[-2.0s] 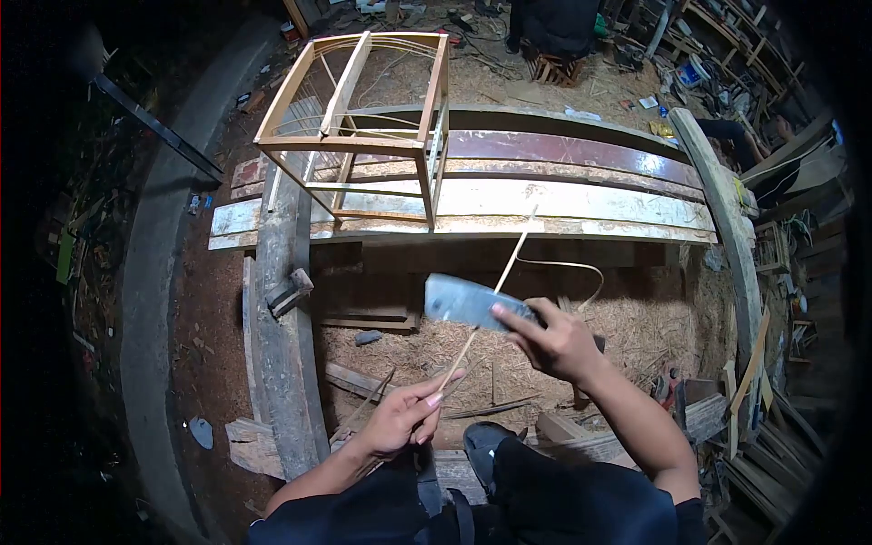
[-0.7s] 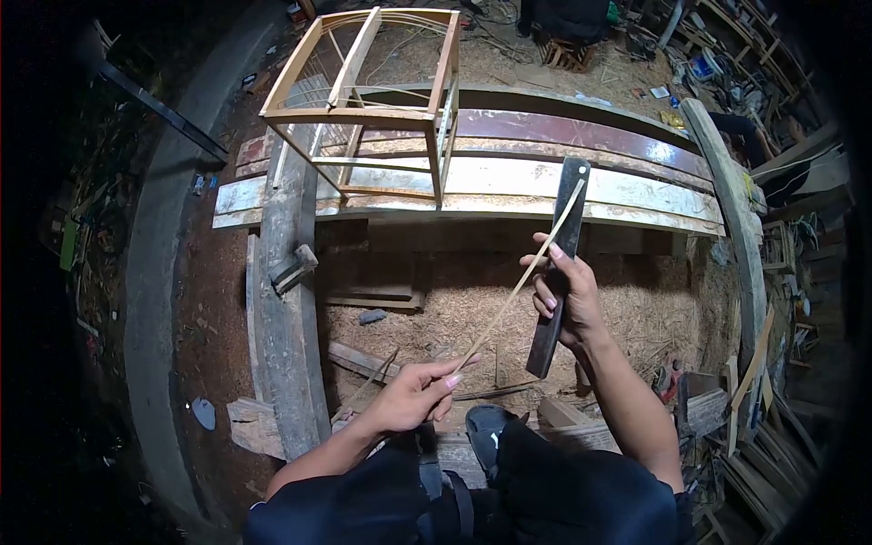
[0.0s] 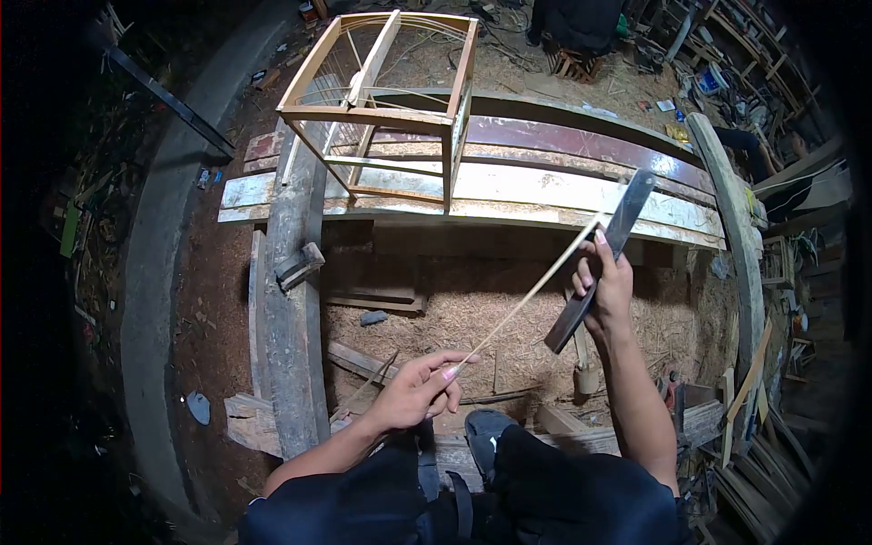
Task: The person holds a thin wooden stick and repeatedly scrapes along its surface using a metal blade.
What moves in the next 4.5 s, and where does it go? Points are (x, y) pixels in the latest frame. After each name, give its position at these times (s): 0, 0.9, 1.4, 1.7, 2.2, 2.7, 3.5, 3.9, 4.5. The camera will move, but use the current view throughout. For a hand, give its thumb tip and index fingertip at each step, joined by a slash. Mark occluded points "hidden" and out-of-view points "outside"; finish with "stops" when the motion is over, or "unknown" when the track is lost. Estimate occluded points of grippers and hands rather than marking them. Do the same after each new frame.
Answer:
thin wooden stick: (525, 301) (498, 276) (492, 279) (498, 280) (505, 286) (524, 277) (515, 281) (506, 287) (513, 300)
metal cleaver with dark handle: (609, 249) (459, 352) (460, 350) (464, 350) (482, 335) (529, 285) (515, 296) (612, 223) (578, 246)
left hand: (453, 369)/(475, 356) (443, 367)/(460, 335) (439, 369)/(461, 360) (436, 369)/(451, 374) (439, 377)/(459, 341) (450, 384)/(477, 372) (463, 364)/(485, 352) (448, 372)/(468, 363) (460, 371)/(479, 363)
right hand: (600, 236)/(592, 227) (479, 375)/(469, 337) (480, 377)/(466, 336) (483, 376)/(468, 342) (503, 353)/(489, 322) (532, 316)/(535, 277) (525, 323)/(519, 289) (603, 245)/(615, 215) (549, 250)/(553, 247)

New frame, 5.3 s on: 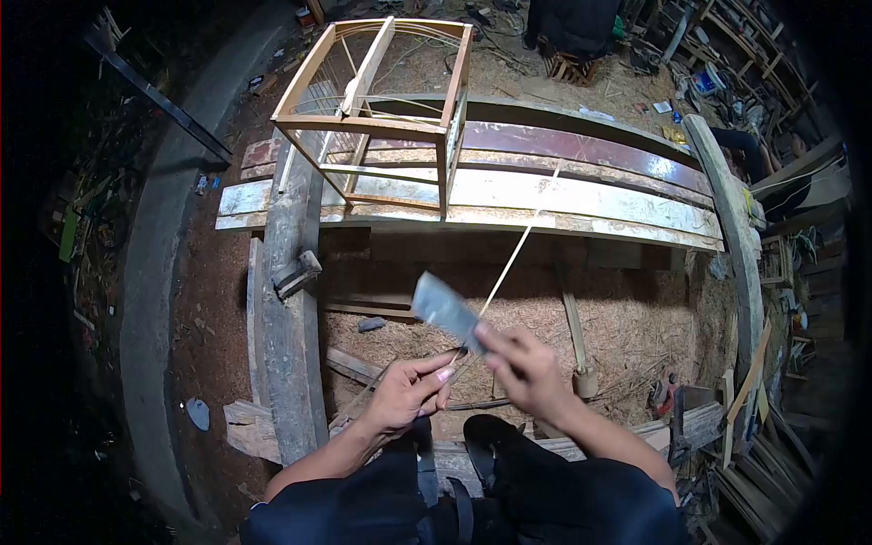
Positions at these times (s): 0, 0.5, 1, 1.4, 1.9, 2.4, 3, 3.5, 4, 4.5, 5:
thin wooden stick: (500, 281) (498, 279) (502, 277) (510, 295) (516, 306) (491, 299) (497, 298) (494, 288) (497, 295) (504, 300) (492, 303)
metal cleaver with dark handle: (471, 330) (489, 321) (477, 340) (553, 262) (549, 262) (455, 366) (454, 373) (501, 310) (495, 309) (469, 353) (529, 281)
left hand: (447, 374)/(463, 357) (441, 379)/(460, 363) (440, 381)/(455, 356) (445, 388)/(463, 365) (456, 381)/(472, 363) (439, 372)/(452, 373) (437, 376)/(448, 347) (441, 377)/(455, 369) (431, 376)/(450, 349) (426, 379)/(448, 356) (430, 381)/(454, 350)
right hand: (486, 363)/(482, 328) (496, 354)/(494, 317) (494, 366)/(487, 332) (554, 288)/(558, 254) (547, 282)/(546, 245) (473, 391)/(459, 354) (479, 393)/(462, 361) (511, 334)/(511, 296) (503, 346)/(499, 306) (493, 365)/(490, 327) (529, 311)/(534, 268)

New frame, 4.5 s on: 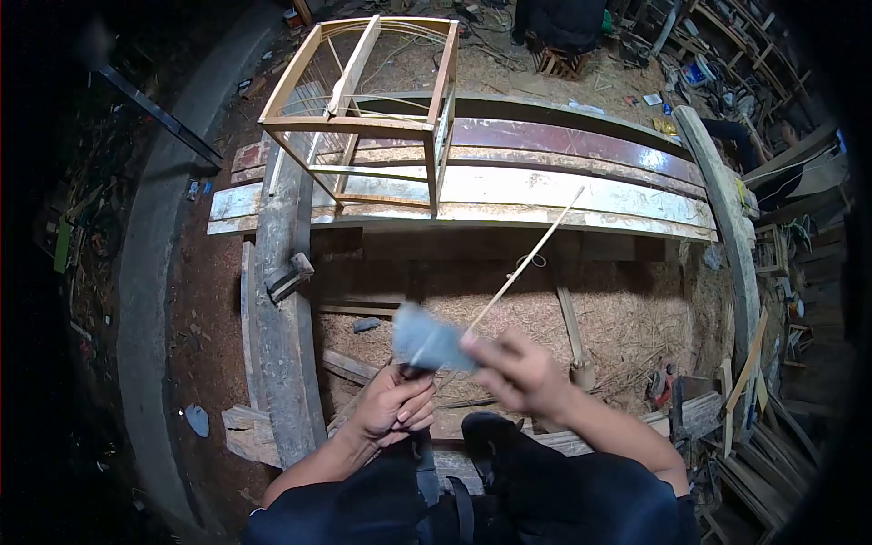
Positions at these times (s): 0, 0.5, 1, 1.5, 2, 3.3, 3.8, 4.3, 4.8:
thin wooden stick: (497, 296) (485, 300) (496, 305) (497, 314) (483, 309) (491, 309) (478, 310) (485, 305) (486, 305)
metal cleaver with dark handle: (463, 350) (522, 277) (587, 241) (573, 246) (516, 268) (573, 223) (501, 299) (532, 271) (454, 381)
left hand: (421, 378)/(442, 355) (425, 380)/(448, 348) (429, 379)/(453, 352) (435, 382)/(459, 355) (442, 374)/(454, 342) (432, 387)/(445, 358) (430, 385)/(442, 362) (423, 378)/(441, 357) (424, 374)/(442, 358)
right hand: (488, 362)/(484, 323) (523, 306)/(526, 263) (569, 258)/(587, 217) (549, 255)/(565, 221) (511, 301)/(518, 252) (574, 244)/(578, 207) (509, 328)/(507, 286) (534, 297)/(538, 256) (471, 399)/(450, 368)

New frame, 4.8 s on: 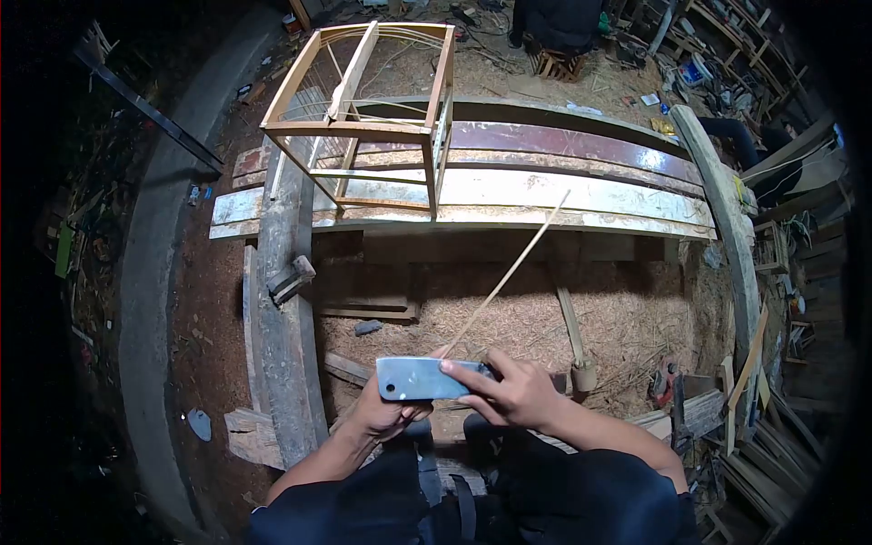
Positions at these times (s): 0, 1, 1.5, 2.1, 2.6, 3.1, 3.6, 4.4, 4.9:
thin wooden stick: (485, 304) (478, 304) (483, 304) (467, 303) (473, 316) (469, 317) (478, 311) (482, 309) (494, 313)
metal cleaver with dark handle: (454, 379) (459, 368) (533, 257) (495, 290) (451, 382) (465, 365) (457, 384) (522, 297) (521, 285)
left hand: (424, 373)/(443, 357) (421, 375)/(438, 348) (425, 380)/(445, 355) (426, 370)/(446, 343) (432, 374)/(449, 348) (429, 380)/(444, 370) (424, 379)/(443, 354) (424, 382)/(443, 354) (447, 384)/(463, 353)
right hand: (471, 397)/(450, 366) (471, 388)/(451, 360) (538, 276)/(540, 239) (502, 327)/(503, 275) (456, 388)/(455, 391) (473, 364)/(466, 371) (465, 386)/(459, 383) (524, 299)/(516, 307) (526, 284)/(512, 291)

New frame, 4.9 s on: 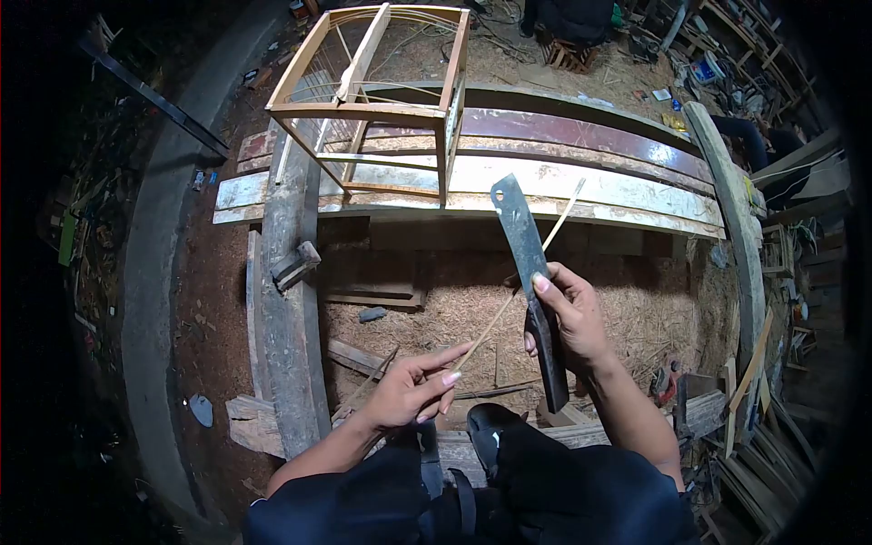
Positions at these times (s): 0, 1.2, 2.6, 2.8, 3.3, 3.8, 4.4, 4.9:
thin wooden stick: (505, 305) (462, 308) (465, 311) (464, 308) (463, 310) (463, 315) stops
metal cleaver with dark handle: (534, 278) (462, 335) (453, 358) (468, 318) (452, 324) (445, 344) (442, 347) (464, 307)
left hand: (455, 378)/(472, 345) (429, 366)/(436, 353) (437, 365)/(449, 338) (441, 362)/(454, 360) (440, 365)/(453, 367) (437, 360)/(457, 355) (430, 360)/(450, 342) (436, 354)/(455, 365)
right hand: (540, 277)/(524, 284) (460, 372)/(449, 327) (460, 377)/(442, 334) (476, 341)/(464, 296) (453, 357)/(438, 313) (453, 368)/(438, 322) (452, 367)/(432, 327) (468, 333)/(459, 289)

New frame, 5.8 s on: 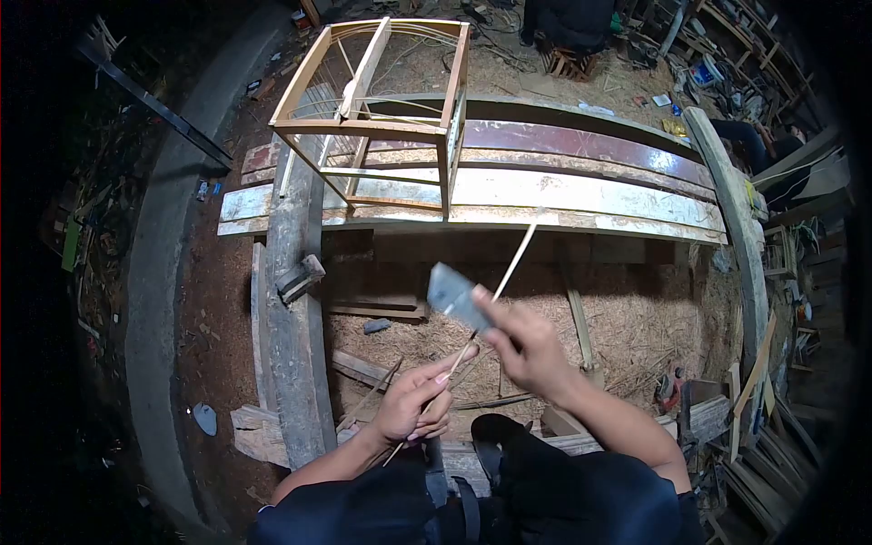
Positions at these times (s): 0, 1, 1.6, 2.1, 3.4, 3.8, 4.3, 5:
thin wooden stick: (471, 339) (461, 318) (480, 350) (468, 336) (481, 349) (470, 341) (470, 336) (478, 330)
metal cleaver with dark handle: (485, 313) (464, 335) (549, 233) (466, 359) (502, 298) (486, 318) (462, 363) (476, 340)
left hand: (444, 376)/(472, 355) (445, 364)/(459, 375) (455, 391)/(473, 365) (447, 380)/(458, 363) (455, 397)/(470, 369) (453, 381)/(468, 372) (442, 372)/(452, 360) (454, 379)/(462, 352)
right hand: (486, 335)/(479, 292) (467, 360)/(454, 317) (550, 245)/(550, 215) (468, 386)/(445, 357) (507, 325)/(499, 288) (487, 345)/(471, 309) (470, 384)/(444, 352) (480, 359)/(464, 326)

